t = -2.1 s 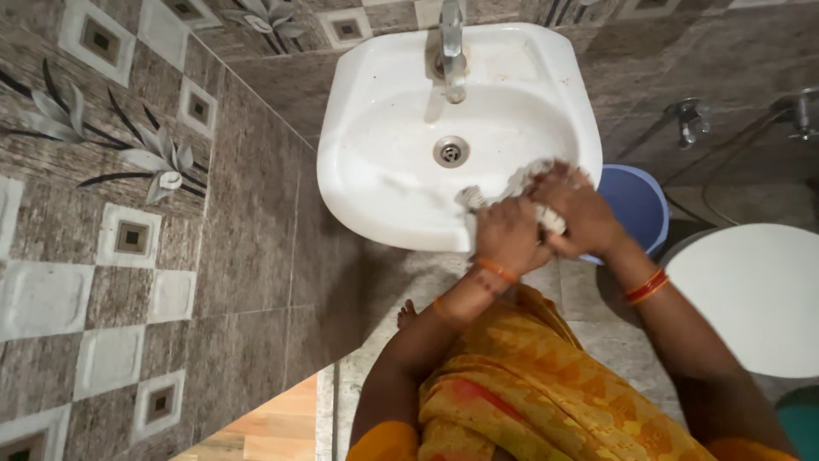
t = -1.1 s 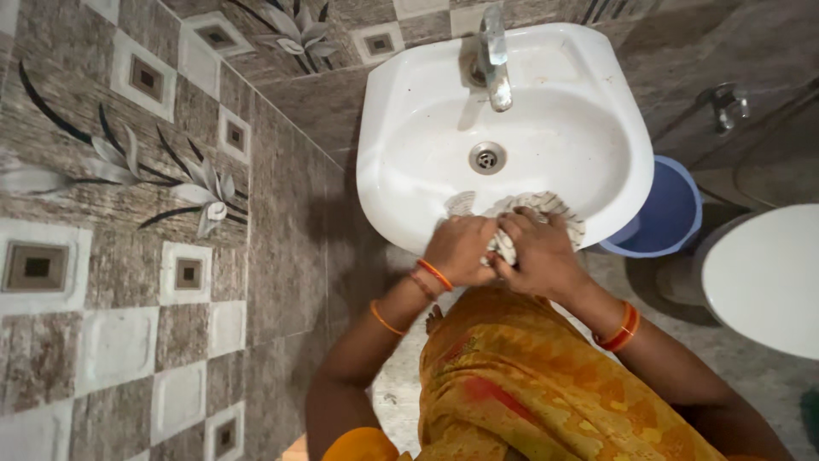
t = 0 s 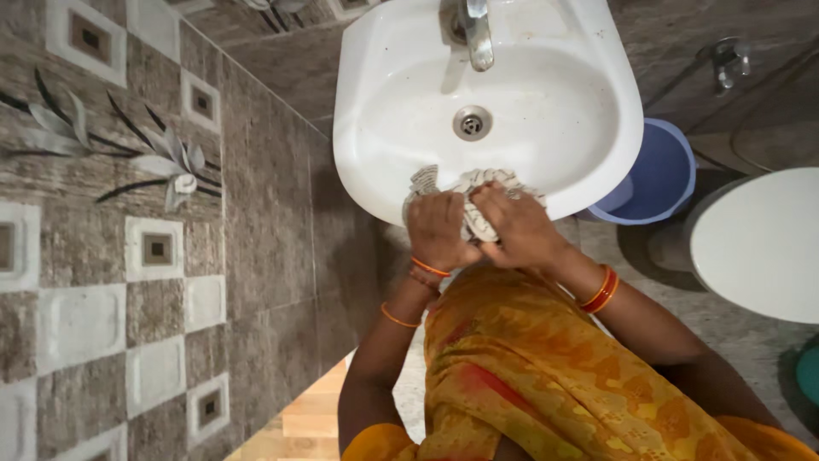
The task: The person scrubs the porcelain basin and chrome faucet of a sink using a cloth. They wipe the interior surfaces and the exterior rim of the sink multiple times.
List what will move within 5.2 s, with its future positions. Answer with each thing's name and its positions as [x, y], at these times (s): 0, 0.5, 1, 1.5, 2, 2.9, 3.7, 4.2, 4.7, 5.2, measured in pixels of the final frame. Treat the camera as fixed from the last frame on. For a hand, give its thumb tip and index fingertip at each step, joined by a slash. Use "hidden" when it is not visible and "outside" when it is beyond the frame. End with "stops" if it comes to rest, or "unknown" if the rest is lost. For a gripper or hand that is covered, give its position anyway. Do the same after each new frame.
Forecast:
off-white patterned cloth: [479, 195] [586, 157] [582, 152] [434, 181] [412, 185] [587, 157] [495, 178] [404, 180] [453, 191] [577, 164]
left hand: [481, 235]/[461, 198] [603, 201]/[583, 180] [576, 208]/[571, 183] [412, 228]/[412, 190] [404, 225]/[396, 186] [597, 217]/[581, 185] [480, 232]/[477, 199] [389, 226]/[387, 188] [458, 232]/[442, 197] [594, 218]/[574, 187]
right hand: [486, 242]/[478, 194] [603, 199]/[590, 163] [583, 203]/[576, 166] [422, 228]/[427, 181] [408, 237]/[406, 188] [597, 218]/[590, 171] [477, 238]/[483, 192] [384, 226]/[397, 185] [463, 244]/[454, 195] [600, 214]/[583, 173]

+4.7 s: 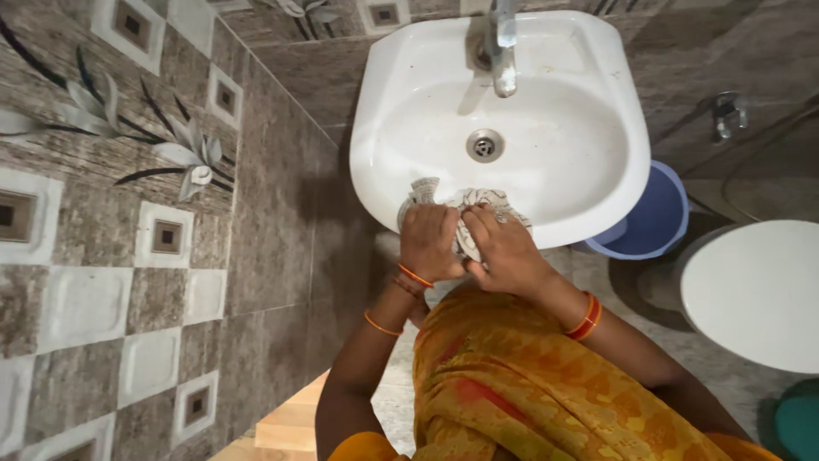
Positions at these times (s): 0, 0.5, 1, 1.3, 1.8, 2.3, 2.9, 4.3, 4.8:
off-white patterned cloth: [467, 209] [590, 195] [596, 191] [532, 205] [444, 191] [466, 198] [587, 192] [438, 205] [496, 216]
left hand: [468, 249]/[456, 214] [601, 248]/[584, 216] [585, 243]/[586, 217] [508, 256]/[509, 226] [439, 241]/[422, 199] [464, 247]/[449, 216] [601, 251]/[583, 218] [417, 244]/[419, 207] [499, 255]/[483, 226]
right hand: [472, 262]/[468, 213] [608, 245]/[595, 204] [595, 246]/[595, 205] [513, 258]/[522, 213] [427, 224]/[433, 193] [466, 240]/[462, 200] [602, 244]/[590, 201] [416, 253]/[429, 208] [496, 269]/[493, 224]

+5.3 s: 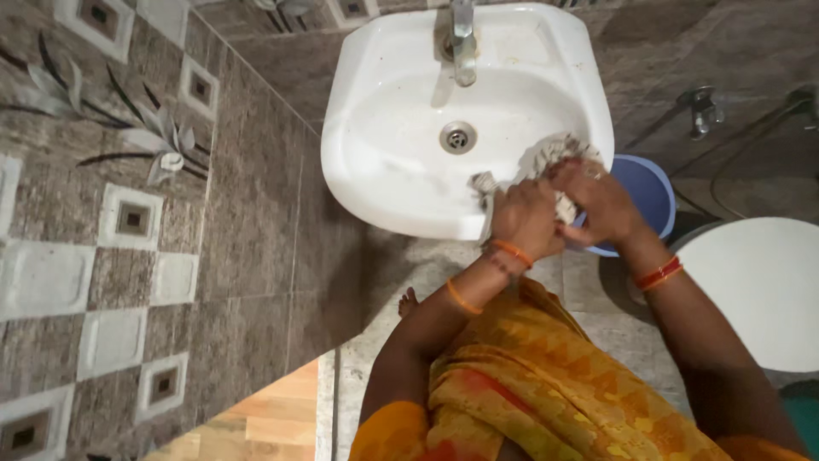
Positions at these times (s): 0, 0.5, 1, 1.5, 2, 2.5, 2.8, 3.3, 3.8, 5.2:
off-white patterned cloth: [548, 169] [541, 168] [423, 181] [389, 175] [473, 193] [562, 151] [546, 165] [409, 184] [388, 180] [526, 179]
left hand: [554, 230]/[543, 196] [537, 222]/[531, 190] [403, 229]/[406, 194] [376, 217]/[373, 187] [478, 232]/[461, 202] [578, 207]/[563, 182] [537, 225]/[535, 195] [392, 230]/[391, 194] [378, 225]/[373, 188] [512, 235]/[511, 199]
right hand: [557, 225]/[548, 181] [537, 223]/[540, 183] [403, 230]/[415, 183] [378, 222]/[384, 179] [485, 246]/[473, 200] [576, 194]/[567, 167] [545, 220]/[544, 181] [395, 236]/[402, 191] [382, 233]/[382, 185] [521, 232]/[522, 190]

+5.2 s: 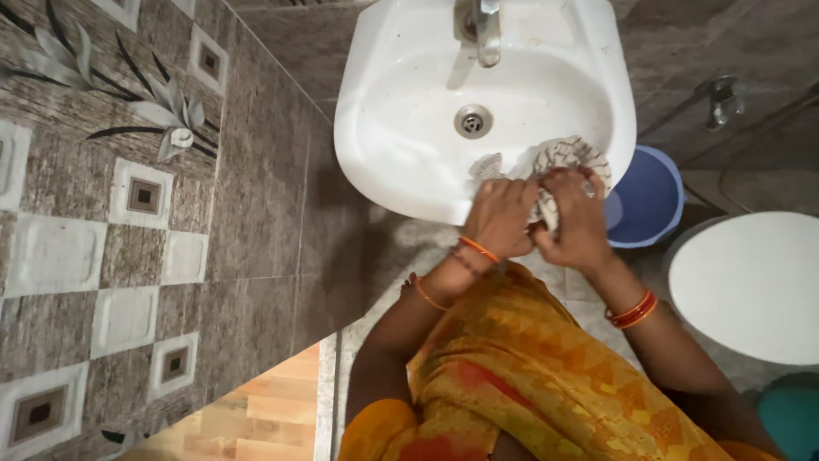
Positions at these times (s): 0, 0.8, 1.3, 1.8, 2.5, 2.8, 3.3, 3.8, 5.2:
off-white patterned cloth: [548, 172] [401, 156] [476, 184] [586, 164] [454, 176] [402, 161] [416, 162] [530, 190] [417, 172]
left hand: [529, 228]/[530, 191] [389, 207]/[382, 165] [470, 241]/[459, 195] [597, 195]/[563, 163] [457, 231]/[439, 167] [397, 194]/[389, 147] [421, 209]/[403, 163] [552, 241]/[518, 182] [414, 193]/[407, 158]
right hand: [539, 226]/[543, 183] [386, 200]/[397, 159] [477, 236]/[476, 188] [563, 241]/[562, 188] [447, 232]/[437, 179] [382, 212]/[388, 162] [410, 218]/[409, 160] [537, 247]/[518, 191] [406, 225]/[392, 189]

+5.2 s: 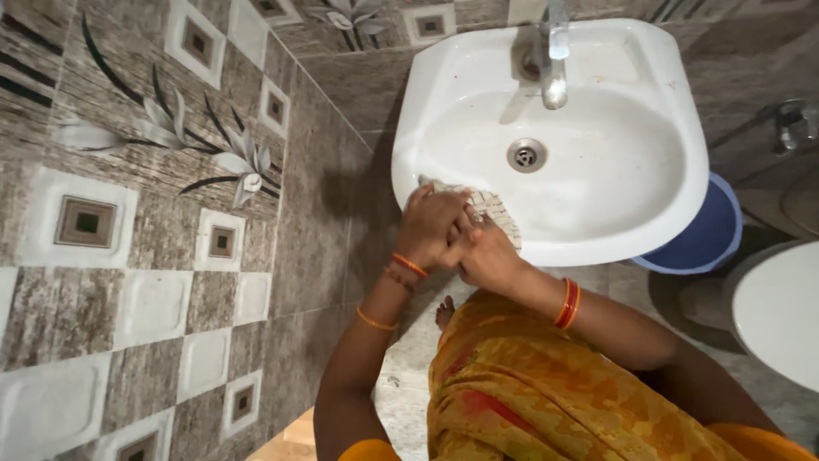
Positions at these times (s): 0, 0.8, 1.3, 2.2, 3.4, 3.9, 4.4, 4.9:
off-white patterned cloth: [476, 207] [497, 212] [614, 210] [565, 214] [530, 212] [623, 210] [639, 202] [539, 214]
left hand: [478, 230]/[469, 195] [521, 236]/[502, 212] [691, 244]/[638, 217] [575, 240]/[555, 233] [545, 226]/[525, 233] [675, 232]/[635, 233] [670, 236]/[638, 229] [534, 234]/[519, 230]
right hand: [462, 258]/[448, 223] [498, 260]/[486, 243] [636, 269]/[622, 228] [539, 279]/[532, 238] [527, 267]/[518, 232] [633, 270]/[629, 240] [631, 268]/[630, 240] [510, 272]/[509, 237]

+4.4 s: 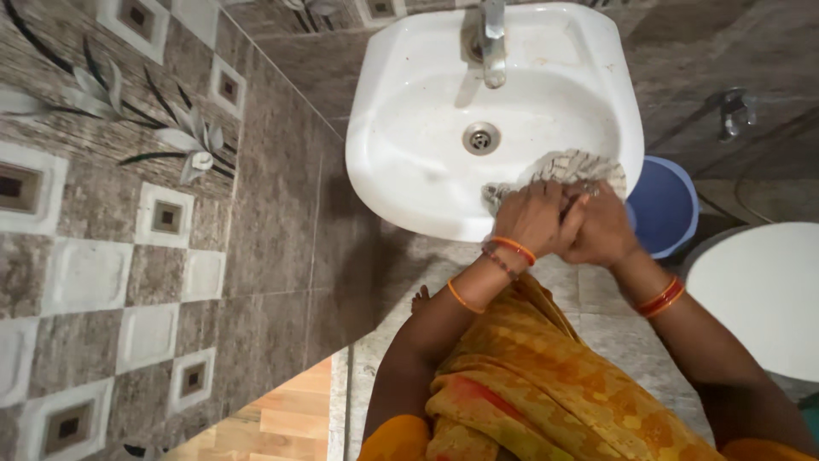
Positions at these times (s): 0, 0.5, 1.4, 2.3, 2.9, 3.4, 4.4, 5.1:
off-white patterned cloth: [561, 173] [466, 186] [418, 177] [558, 178] [531, 185] [437, 186] [480, 196] [577, 174]
left hand: [583, 202]/[559, 198] [458, 204]/[447, 201] [414, 182]/[403, 185] [592, 195]/[564, 199] [536, 211]/[519, 208] [413, 193]/[409, 189] [484, 213]/[472, 218] [606, 202]/[575, 200]
right hand: [558, 238]/[556, 211] [443, 245]/[440, 209] [411, 235]/[417, 187] [564, 244]/[567, 210] [511, 245]/[510, 214] [415, 243]/[416, 210] [483, 254]/[472, 223] [574, 237]/[569, 200]

